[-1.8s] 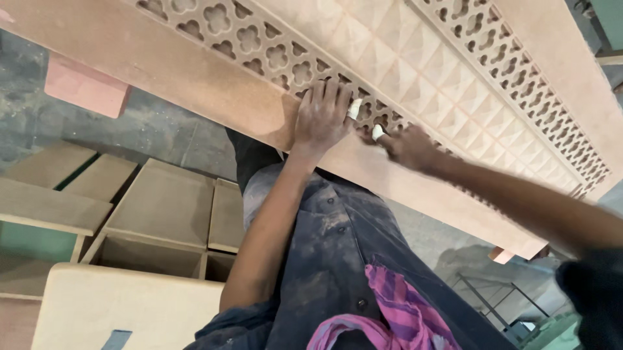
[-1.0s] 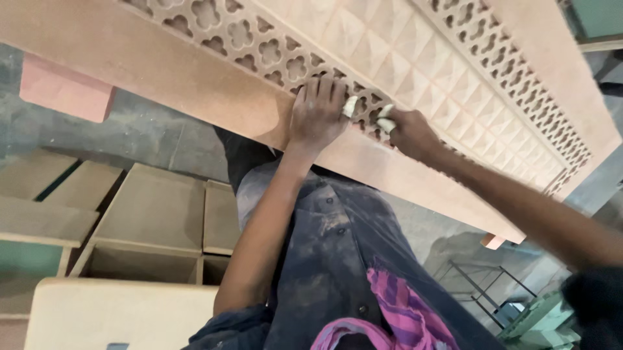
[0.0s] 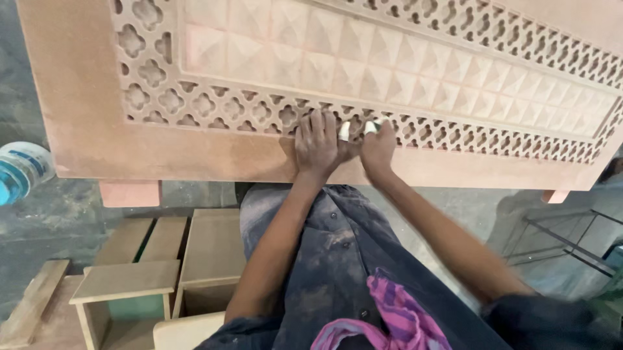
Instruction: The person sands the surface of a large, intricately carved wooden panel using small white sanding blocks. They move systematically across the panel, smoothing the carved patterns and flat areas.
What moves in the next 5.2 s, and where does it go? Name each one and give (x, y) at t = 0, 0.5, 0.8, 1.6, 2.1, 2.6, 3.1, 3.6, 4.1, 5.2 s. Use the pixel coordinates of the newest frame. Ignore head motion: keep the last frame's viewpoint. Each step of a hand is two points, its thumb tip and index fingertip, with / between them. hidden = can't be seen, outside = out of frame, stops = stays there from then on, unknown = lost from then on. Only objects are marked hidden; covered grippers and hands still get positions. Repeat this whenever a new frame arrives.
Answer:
small piece of sandpaper: (371, 125) (373, 114) (367, 127) (363, 124) (360, 125) (359, 122) (366, 127) (355, 121) (360, 119) (343, 110)
left hand: (347, 121)/(329, 109) (347, 128)/(344, 102) (349, 132)/(344, 107) (341, 131)/(338, 111) (337, 132)/(336, 111) (337, 136)/(336, 112) (336, 133)/(335, 113) (332, 137)/(333, 117) (333, 132)/(333, 113) (327, 151)/(326, 125)
right hand: (382, 117)/(382, 114) (369, 123)/(365, 119) (381, 134)/(373, 128) (358, 137)/(357, 134) (366, 134)/(362, 120) (359, 134)/(360, 126) (366, 133)/(363, 128) (357, 131)/(357, 125) (363, 127)/(363, 125) (358, 127)/(352, 114)

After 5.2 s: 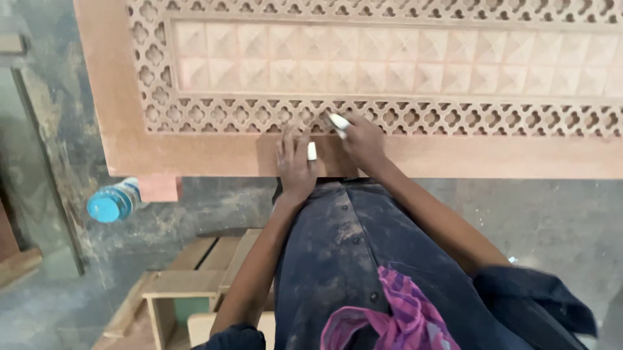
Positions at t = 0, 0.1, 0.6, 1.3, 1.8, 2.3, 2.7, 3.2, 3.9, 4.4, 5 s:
small piece of sandpaper: (330, 118) (325, 116) (344, 126) (344, 120) (342, 122) (347, 127) (326, 123) (322, 129) (310, 111) (306, 111) (299, 109)
left hand: (313, 154)/(310, 131) (309, 155)/(303, 137) (316, 149)/(311, 131) (314, 149)/(311, 135) (309, 142)/(306, 132) (304, 142)/(298, 130) (294, 141)/(287, 131) (293, 138)/(287, 131) (283, 137)/(276, 129) (276, 135)/(270, 129) (275, 137)/(268, 132)
right hand: (345, 133)/(339, 121) (333, 126)/(326, 116) (348, 130)/(343, 123) (350, 121)/(346, 119) (350, 127)/(345, 120) (347, 127)/(340, 121) (337, 131)/(330, 125) (327, 126)/(317, 117) (317, 123)/(314, 121) (318, 119)/(305, 113) (306, 115)/(295, 111)

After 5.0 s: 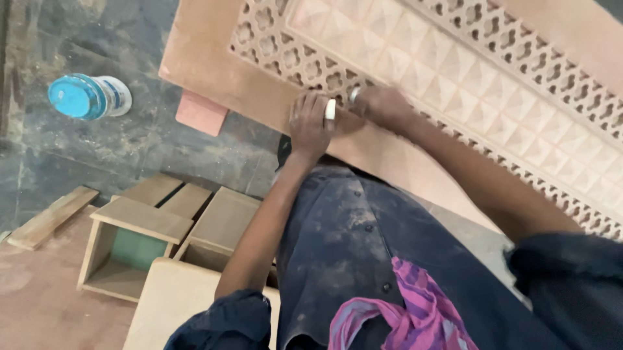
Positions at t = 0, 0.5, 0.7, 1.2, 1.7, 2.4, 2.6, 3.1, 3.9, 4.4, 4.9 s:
small piece of sandpaper: (352, 97) (346, 100) (353, 93) (339, 96) (338, 84) (328, 62) (329, 63) (307, 64) (297, 47) (289, 50) (292, 27)
left hand: (330, 113)/(326, 104) (326, 106)/(323, 95) (327, 109)/(323, 101) (319, 108)/(314, 98) (295, 87)/(290, 82) (290, 81)/(285, 74) (286, 78)/(281, 72) (284, 77)/(279, 72) (275, 75)/(267, 61) (268, 70)/(262, 62) (269, 65)/(265, 63)
right hand: (356, 106)/(348, 97) (347, 113)/(348, 99) (349, 99)/(345, 95) (342, 91)/(342, 85) (347, 95)/(337, 82) (330, 73)/(323, 68) (333, 73)/(323, 66) (319, 66)/(306, 56) (302, 55)/(294, 49) (293, 59)/(292, 55) (296, 43)/(300, 35)

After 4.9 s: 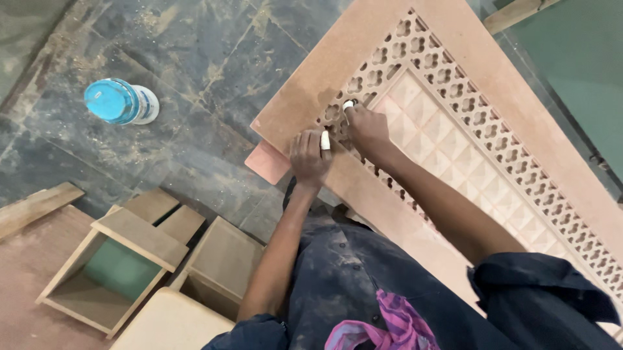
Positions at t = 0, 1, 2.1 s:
small piece of sandpaper: (348, 106) (377, 95) (435, 89)
right hand: (347, 119)/(351, 114) (378, 98)/(373, 95) (442, 93)/(429, 92)

